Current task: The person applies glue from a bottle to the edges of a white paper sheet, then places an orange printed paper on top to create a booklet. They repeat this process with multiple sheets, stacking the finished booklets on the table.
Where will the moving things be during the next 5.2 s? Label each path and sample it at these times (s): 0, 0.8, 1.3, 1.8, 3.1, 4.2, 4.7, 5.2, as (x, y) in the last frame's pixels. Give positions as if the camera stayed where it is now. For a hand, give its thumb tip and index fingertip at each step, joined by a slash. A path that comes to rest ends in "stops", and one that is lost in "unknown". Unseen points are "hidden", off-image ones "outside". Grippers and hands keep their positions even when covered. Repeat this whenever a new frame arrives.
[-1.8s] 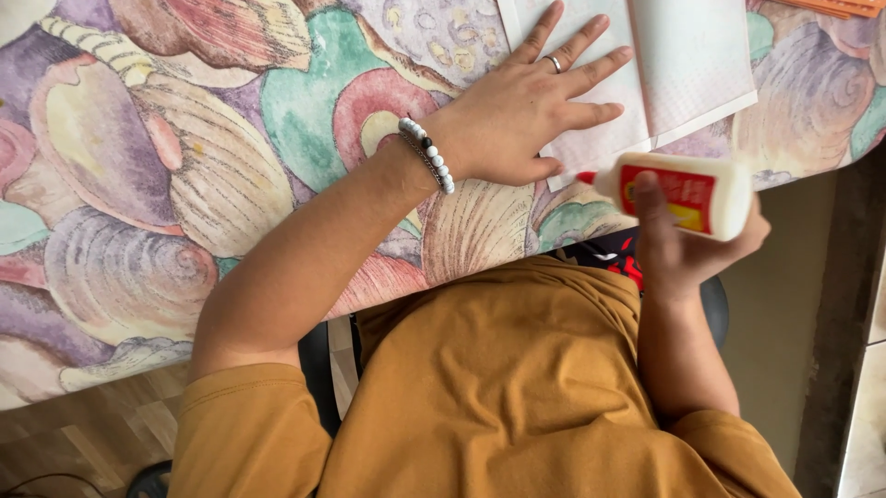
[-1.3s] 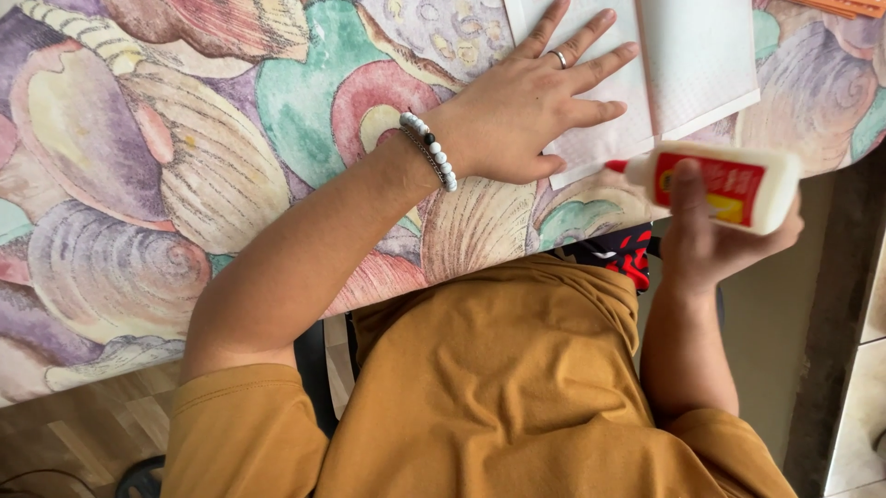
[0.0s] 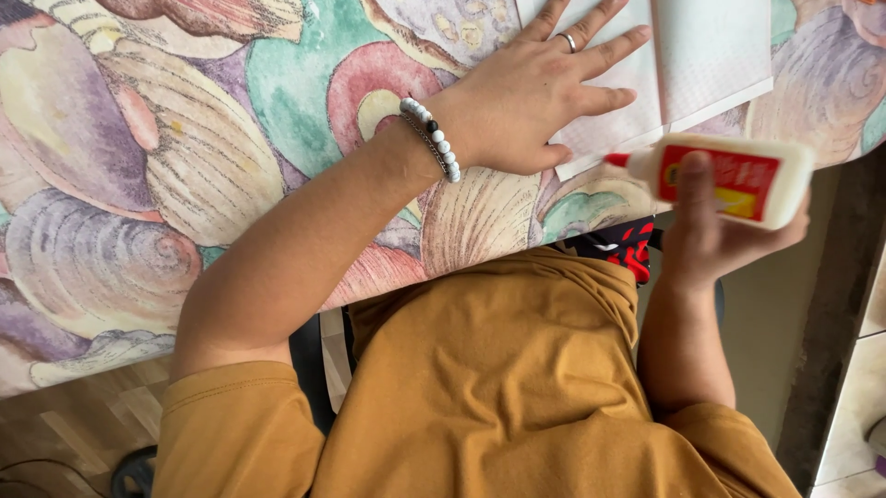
white glue bottle with red tip: (720, 180) outside (747, 214) (668, 227) (750, 198) (826, 173) (856, 156) outside
foldable Waffle Haus paper sheet, white inside: (656, 58) (593, 49) (622, 71) (611, 69) (618, 74) (615, 75) (618, 68) (613, 52)
left hand: (561, 156)/(631, 101) (594, 158)/(632, 92) (583, 185)/(613, 140) (553, 197)/(590, 144) (557, 198)/(590, 141) (558, 197)/(589, 140) (556, 194)/(589, 138) (528, 59)/outside
right hand: (701, 161)/(790, 185) outside (709, 193)/(744, 189) (619, 210)/(658, 193) (719, 178)/(811, 207) (808, 146)/outside (880, 135)/outside outside

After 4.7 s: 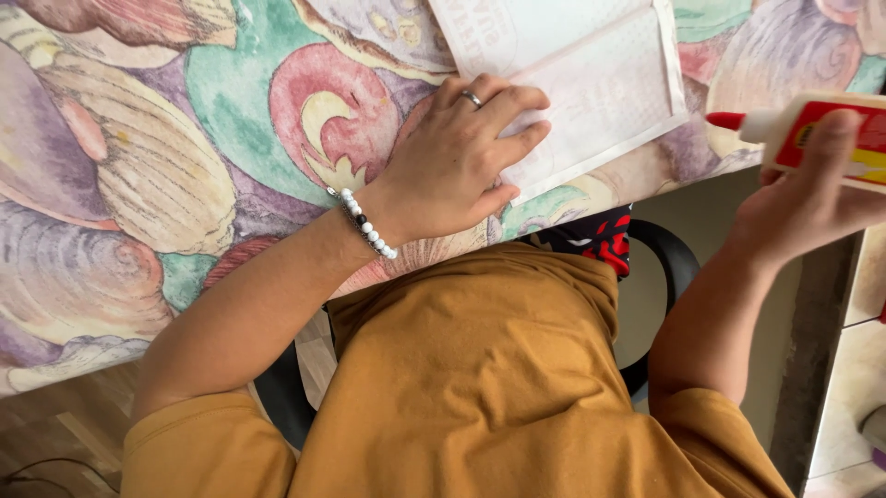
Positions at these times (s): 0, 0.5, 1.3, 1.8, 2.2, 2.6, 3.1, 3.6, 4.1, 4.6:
white glue bottle with red tip: (824, 138) outside outside stops
foldable Waffle Haus paper sheet, white inside: (565, 58) (564, 41) (645, 123) (621, 139) (671, 157) (727, 204) (721, 231) (720, 192) (721, 190) (731, 159)
left hand: (516, 188)/(540, 131) (480, 53)/outside (614, 252)/(624, 182) (571, 166)/(584, 64) (652, 201)/(631, 124) (694, 152)/(685, 133) (697, 176)/(686, 164) (626, 164)/(619, 145) (738, 173)/(760, 110) (628, 105)/(612, 77)
right hand: (847, 116)/(859, 136) outside outside (756, 134)/(835, 101) (742, 133)/outside (770, 178)/outside (782, 180)/outside (783, 191)/outside (736, 187)/outside (837, 147)/outside

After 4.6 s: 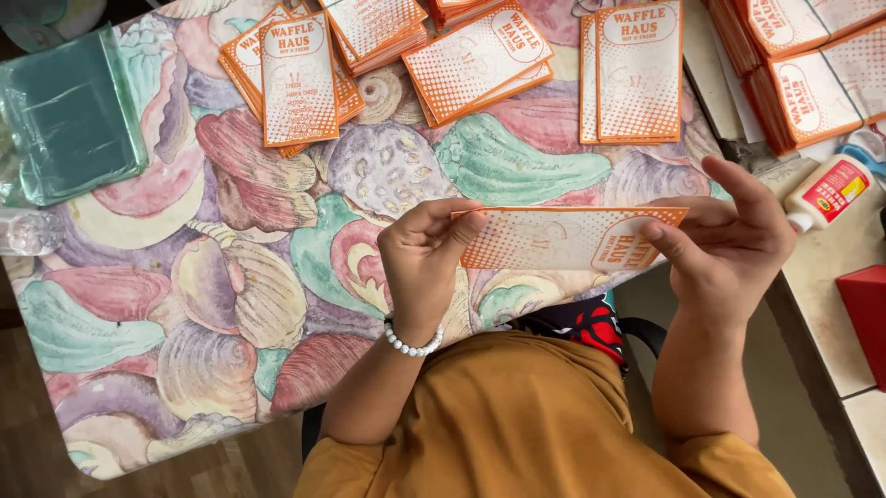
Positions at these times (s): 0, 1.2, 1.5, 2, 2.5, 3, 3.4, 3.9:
foldable Waffle Haus paper sheet, white inside: (565, 238) (561, 231) (540, 232) (537, 229) (548, 221) (615, 239) (642, 82) (671, 77)
thin stack of Waffle Haus paper bags: (631, 73) (631, 73) (631, 73) (631, 73) (631, 73) (631, 73) (631, 73) (703, 49)
left hand: (482, 217)/(475, 206) (475, 212)/(468, 182) (524, 277)/(514, 230) (526, 273)/(514, 228) (523, 262)/(514, 225) (575, 263)/(568, 232) (611, 84)/(566, 61) (636, 88)/(635, 79)
right hand: (646, 226)/(712, 162) (610, 177)/(623, 153) (573, 195)/(568, 173) (550, 219)/(542, 189) (613, 197)/(611, 171) (635, 263)/(697, 219) (661, 107)/(735, 39) (673, 106)/(726, 57)

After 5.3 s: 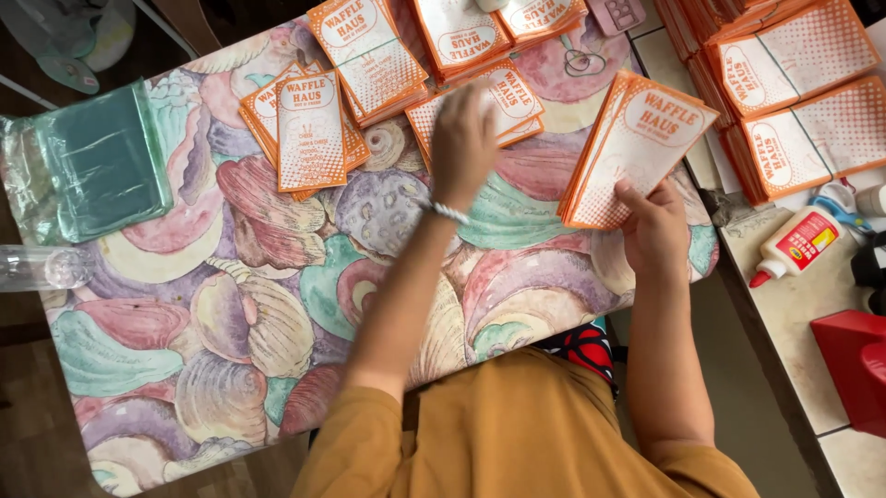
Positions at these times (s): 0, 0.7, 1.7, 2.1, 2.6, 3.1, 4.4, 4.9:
thin stack of Waffle Haus paper bags: (634, 149) (652, 154) (606, 141) (633, 136) (638, 146) (622, 155) (608, 163) (558, 144)
stack of Waffle Haus paper bags: (485, 111) (497, 142) (502, 132) (505, 129) (526, 144) (524, 145) (521, 154) (515, 149)
left hand: (496, 111)/(497, 82) (493, 149)/(464, 98) (490, 154)/(480, 175) (496, 164)/(495, 164) (505, 168)/(503, 158) (516, 172)/(506, 155) (527, 185)/(513, 159) (529, 198)/(515, 162)
right hand: (620, 180)/(627, 163) (635, 191)/(635, 159) (601, 168)/(608, 159) (619, 161)/(629, 131) (624, 163)/(631, 136) (621, 166)/(628, 156) (612, 163)/(615, 150) (544, 184)/(568, 132)

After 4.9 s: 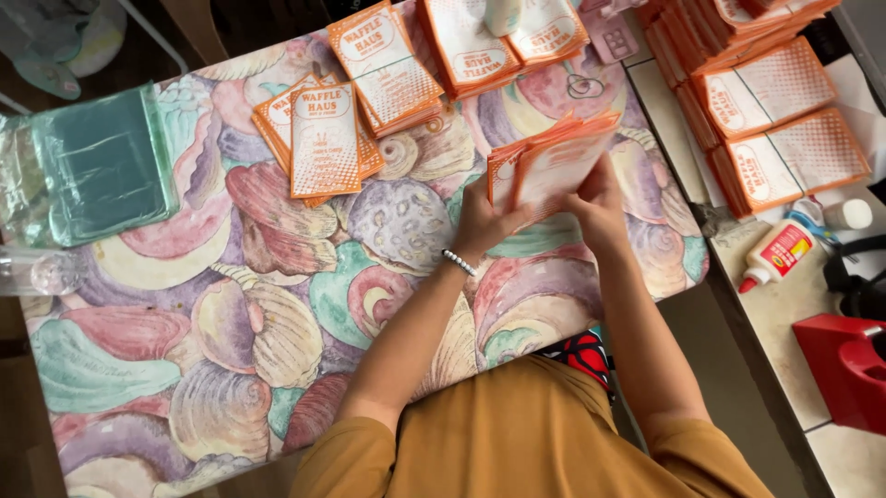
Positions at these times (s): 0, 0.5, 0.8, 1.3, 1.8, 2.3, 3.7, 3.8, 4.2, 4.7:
thin stack of Waffle Haus paper bags: (565, 159) (532, 162) (536, 179) (524, 178) (500, 139) (485, 132) stops
stack of Waffle Haus paper bags: (523, 163) (529, 147) (536, 169) (522, 168) (500, 144) (485, 136) (483, 129) stops
stack of Waffle Haus bags with flavor lists: (321, 141) (321, 141) (321, 141) (321, 141) (321, 141) (321, 141) (376, 176) (377, 180) (373, 165) (371, 172)
left hand: (537, 209)/(524, 175) (506, 203)/(499, 174) (514, 197)/(503, 178) (491, 194)/(486, 183) (493, 206)/(471, 106) (447, 162)/(404, 107) (343, 205)/(340, 201) (347, 204)/(340, 200) (324, 199)/(322, 202) (316, 199)/(315, 205)
right hand: (549, 197)/(573, 149) (535, 203)/(539, 168) (532, 204)/(527, 179) (528, 182)/(544, 107) (529, 134)/(530, 107) (521, 120)/(526, 97) (381, 186)/(397, 177) (383, 192)/(399, 180) (386, 182)/(399, 169) (385, 180)/(396, 177)

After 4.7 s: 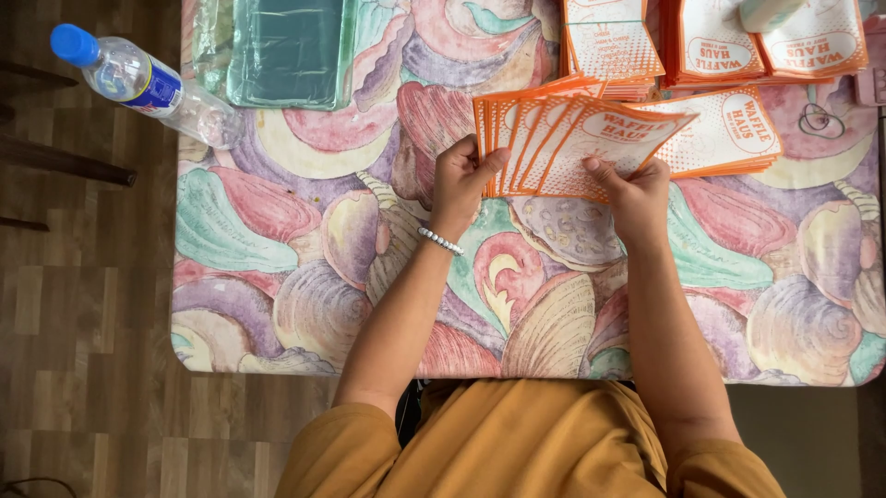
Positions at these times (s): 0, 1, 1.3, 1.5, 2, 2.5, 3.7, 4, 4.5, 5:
stack of Waffle Haus bags with flavor lists: (574, 142) (575, 141) (424, 96) (436, 100) (536, 230) (480, 197) (495, 211) (517, 220) (590, 259) (584, 246)
single Waffle Haus bag with flavor list: hidden hidden (509, 233) (477, 287) stops
single Waffle Haus bag with flavor list: hidden hidden hidden (570, 234) (583, 265) (578, 247) stops
single Waffle Haus bag with flavor list: hidden hidden hidden hidden hidden (628, 246) (694, 233) stops
single Waffle Haus bag with flavor list: (620, 147) (647, 145) (572, 228) (624, 230) (635, 232) (672, 245) (821, 243) (842, 245) (849, 257) (849, 257)
left hand: (509, 150)/(501, 156) (492, 140)/(477, 150) (405, 107)/(403, 97) (414, 107)/(412, 95) (517, 221)/(523, 217) (457, 194)/(458, 207) (468, 216)/(466, 227) (497, 228)/(492, 217) (549, 281)/(536, 266) (527, 277)/(513, 265)
right hand: (579, 155)/(591, 156) (607, 166)/(617, 161) (580, 244)/(608, 262) (625, 245)/(656, 267) (641, 254)/(652, 260) (674, 264)/(690, 274) (809, 267)/(823, 267) (829, 271)/(874, 254) (599, 272)/(622, 262) (616, 270)/(628, 262)

